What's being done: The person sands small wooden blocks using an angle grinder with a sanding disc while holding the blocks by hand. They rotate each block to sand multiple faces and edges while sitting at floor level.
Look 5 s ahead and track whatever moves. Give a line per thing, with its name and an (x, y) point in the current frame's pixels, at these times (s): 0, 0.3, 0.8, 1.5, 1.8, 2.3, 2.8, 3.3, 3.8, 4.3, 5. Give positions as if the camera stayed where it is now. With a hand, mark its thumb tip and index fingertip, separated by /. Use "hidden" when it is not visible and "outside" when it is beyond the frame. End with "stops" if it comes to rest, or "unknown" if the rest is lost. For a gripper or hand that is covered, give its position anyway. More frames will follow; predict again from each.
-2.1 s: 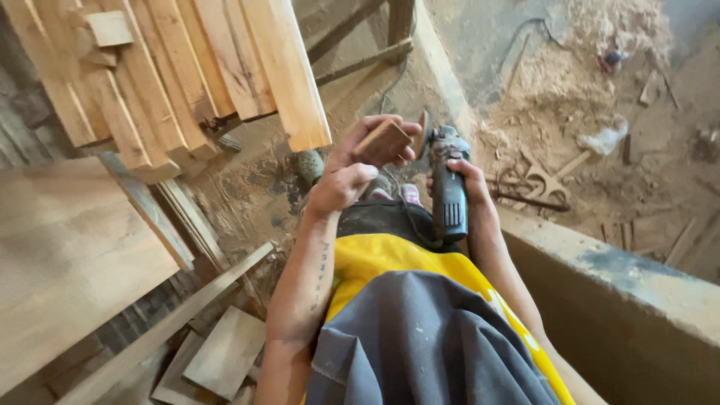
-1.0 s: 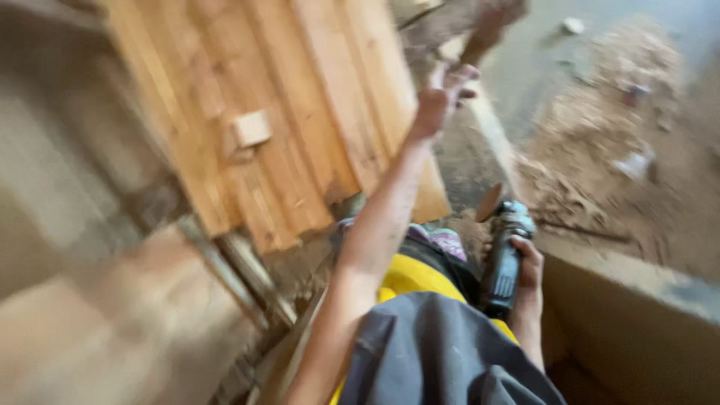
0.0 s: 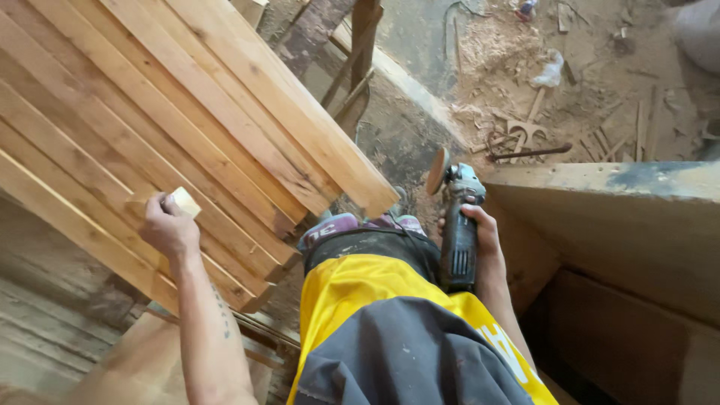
angle grinder with sanding disc: (459, 225) (490, 213) (493, 187) (439, 184) (436, 182) (437, 181) (435, 183) (433, 183) (455, 176) (451, 176) (436, 181)
pale pyramid-topped wooden block: (182, 204) (331, 201) (373, 186) (393, 182) stops
left hand: (178, 196)/(173, 191) (309, 189)/(307, 185) (362, 190)/(347, 180) (395, 193)/(374, 175) (393, 194)/(375, 175) (394, 193)/(376, 174) (393, 192)/(377, 174) (394, 192)/(375, 174) (390, 193)/(364, 172) (389, 195)/(377, 177) (390, 193)/(375, 176)
right hand: (468, 207)/(446, 209) (504, 205)/(474, 196) (486, 193)/(484, 157) (436, 197)/(443, 151) (432, 195)/(438, 150) (433, 192)/(440, 148) (432, 194)/(438, 151) (431, 195)/(437, 150) (445, 186)/(460, 144) (445, 188)/(456, 143) (433, 194)/(438, 148)

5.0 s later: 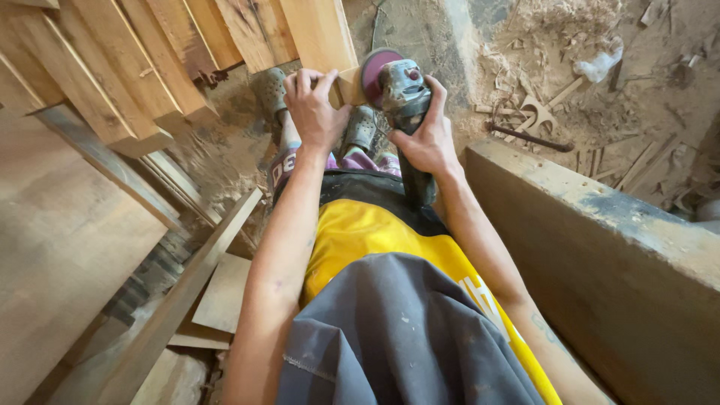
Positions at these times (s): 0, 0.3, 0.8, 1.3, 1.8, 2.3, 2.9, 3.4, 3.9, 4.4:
angle grinder with sanding disc: (406, 117) (403, 117) (406, 117) (426, 121) (430, 122) (407, 115) (407, 113) (437, 124) (421, 122) (402, 114)
left hand: (347, 107)/(336, 73) (348, 107)/(336, 73) (351, 108)/(339, 74) (348, 108)/(338, 69) (353, 104)/(326, 73) (349, 104)/(339, 74) (347, 104)/(340, 76) (334, 99)/(332, 55) (352, 104)/(340, 70) (351, 103)/(340, 69)
right hand: (394, 133)/(430, 74) (393, 133)/(428, 76) (395, 133)/(432, 78) (413, 132)/(453, 81) (416, 134)/(458, 83) (393, 130)/(432, 73) (395, 128)/(433, 72) (423, 132)/(466, 85) (410, 135)/(451, 83) (392, 129)/(429, 73)

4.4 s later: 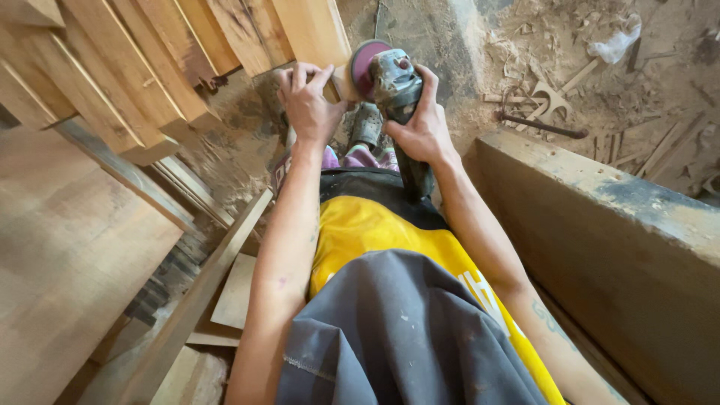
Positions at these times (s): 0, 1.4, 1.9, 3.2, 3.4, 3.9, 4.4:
angle grinder with sanding disc: (397, 108) (432, 128) (416, 136) (424, 144) (425, 143) (417, 140) (417, 133)
pale pyramid-topped wooden block: (341, 84) (349, 78) (352, 84) (344, 79) (340, 86) (351, 83) (356, 87)
left hand: (346, 100)/(332, 67) (345, 100)/(339, 64) (343, 101)/(343, 74) (358, 98)/(320, 74) (346, 92)/(315, 68) (347, 105)/(340, 71) (340, 103)/(343, 76)
right hand: (388, 123)/(422, 63) (434, 112)/(418, 108) (417, 115)/(399, 122) (422, 122)/(411, 119) (426, 121)/(416, 112) (416, 120)/(406, 113) (416, 111)/(403, 111)

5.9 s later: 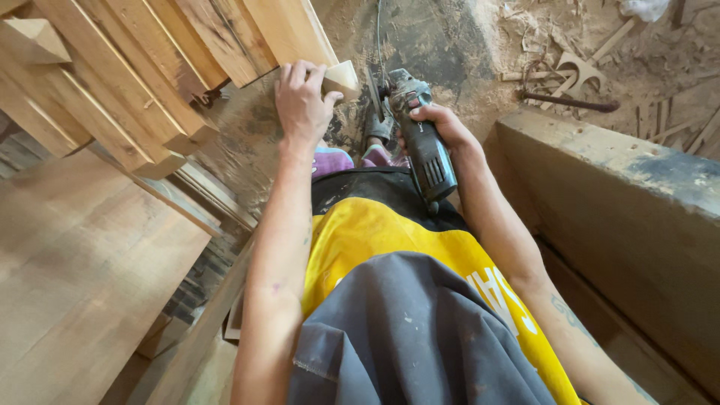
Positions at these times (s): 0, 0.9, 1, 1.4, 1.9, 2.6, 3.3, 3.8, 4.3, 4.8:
angle grinder with sanding disc: (420, 133) (409, 119) (410, 120) (416, 133) (420, 135) (415, 133) (417, 131) (430, 142) (493, 155) (519, 184)
pale pyramid-topped wooden block: (340, 80) (348, 86) (347, 86) (339, 82) (325, 81) (341, 81) (345, 83) (329, 68) (349, 58) (368, 49)
left hand: (340, 98)/(324, 66) (337, 96)/(327, 76) (337, 96)/(326, 75) (338, 94)/(324, 72) (328, 93)/(306, 92) (338, 102)/(328, 71) (339, 101)/(332, 74) (333, 90)/(311, 85) (335, 78)/(331, 51) (334, 76)/(328, 59)
right hand: (416, 114)/(410, 105) (403, 98)/(395, 96) (402, 99)/(394, 98) (409, 115)/(401, 109) (416, 115)/(406, 111) (410, 112)/(401, 102) (411, 111)/(399, 114) (431, 120)/(414, 130) (504, 145)/(477, 136) (537, 180)/(523, 167)

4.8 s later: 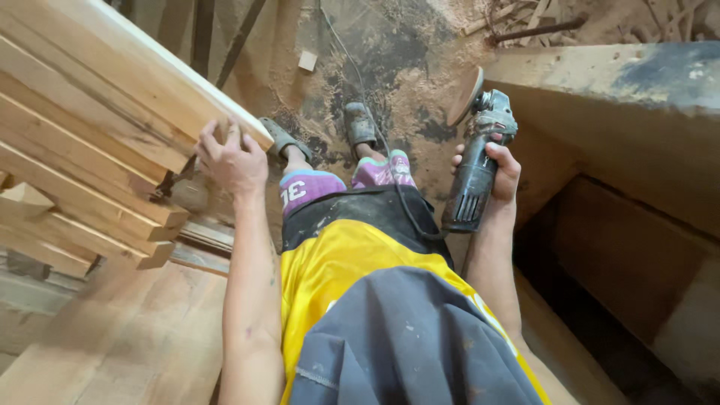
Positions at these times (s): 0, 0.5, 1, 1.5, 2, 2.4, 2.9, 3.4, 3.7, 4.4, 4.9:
angle grinder with sanding disc: (478, 158) (499, 93) (494, 80) (488, 86) (490, 136) (477, 163) (424, 146) (423, 157) (427, 174) (454, 116) (382, 102)
pale pyramid-topped wooden block: (307, 61) (307, 61) (307, 61) (367, 27) (380, 84) hidden hidden hidden hidden hidden hidden
tan pyramid-topped wooden block: (22, 202) (22, 202) (22, 202) (22, 202) (22, 202) (22, 202) (22, 202) (74, 210) (86, 202) (280, 136) (289, 137)
left hand: (251, 136)/(238, 123) (355, 114)/(349, 112) (320, 61)/(296, 42) (369, 19)/(380, 18) (374, 82)/(382, 78) (160, 41)/(169, 33) (196, 203)/(196, 202) (128, 189)/(79, 205) (116, 178)/(98, 189) (304, 128)/(271, 110) (318, 133)/(280, 117)
right hand: (493, 148)/(478, 136) (508, 97)/(487, 90) (502, 75)/(489, 74) (500, 87)/(480, 84) (494, 140)/(486, 121) (484, 160)/(469, 145) (437, 152)/(412, 130) (443, 185)/(420, 139) (444, 207)/(419, 159) (445, 155)/(451, 91) (390, 131)/(382, 53)

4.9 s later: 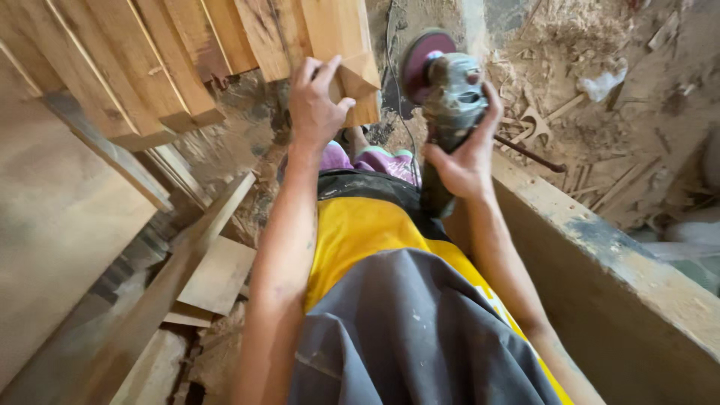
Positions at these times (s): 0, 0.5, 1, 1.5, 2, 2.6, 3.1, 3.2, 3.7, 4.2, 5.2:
angle grinder with sanding disc: (450, 118) (429, 122) (437, 126) (438, 120) (435, 120) (451, 128) (430, 117) (427, 116) (441, 123) (441, 124) (429, 123)
tan pyramid-topped wooden block: (359, 75) (366, 79) (381, 74) (379, 73) (386, 74) (388, 79) (383, 82) (379, 82) (391, 80) (392, 83) (387, 85)
left hand: (354, 101)/(339, 55) (369, 101)/(363, 58) (372, 102)/(363, 57) (370, 101)/(362, 57) (369, 100)/(363, 55) (382, 97)/(355, 66) (371, 96)/(366, 60) stops
right hand: (433, 147)/(488, 82) (415, 139)/(463, 82) (421, 140)/(471, 86) (423, 134)/(474, 81) (420, 136)/(472, 84) (433, 144)/(489, 96) (414, 138)/(466, 80) (412, 136)/(462, 78) (426, 140)/(477, 86) (426, 140)/(477, 87) (416, 142)/(463, 85)

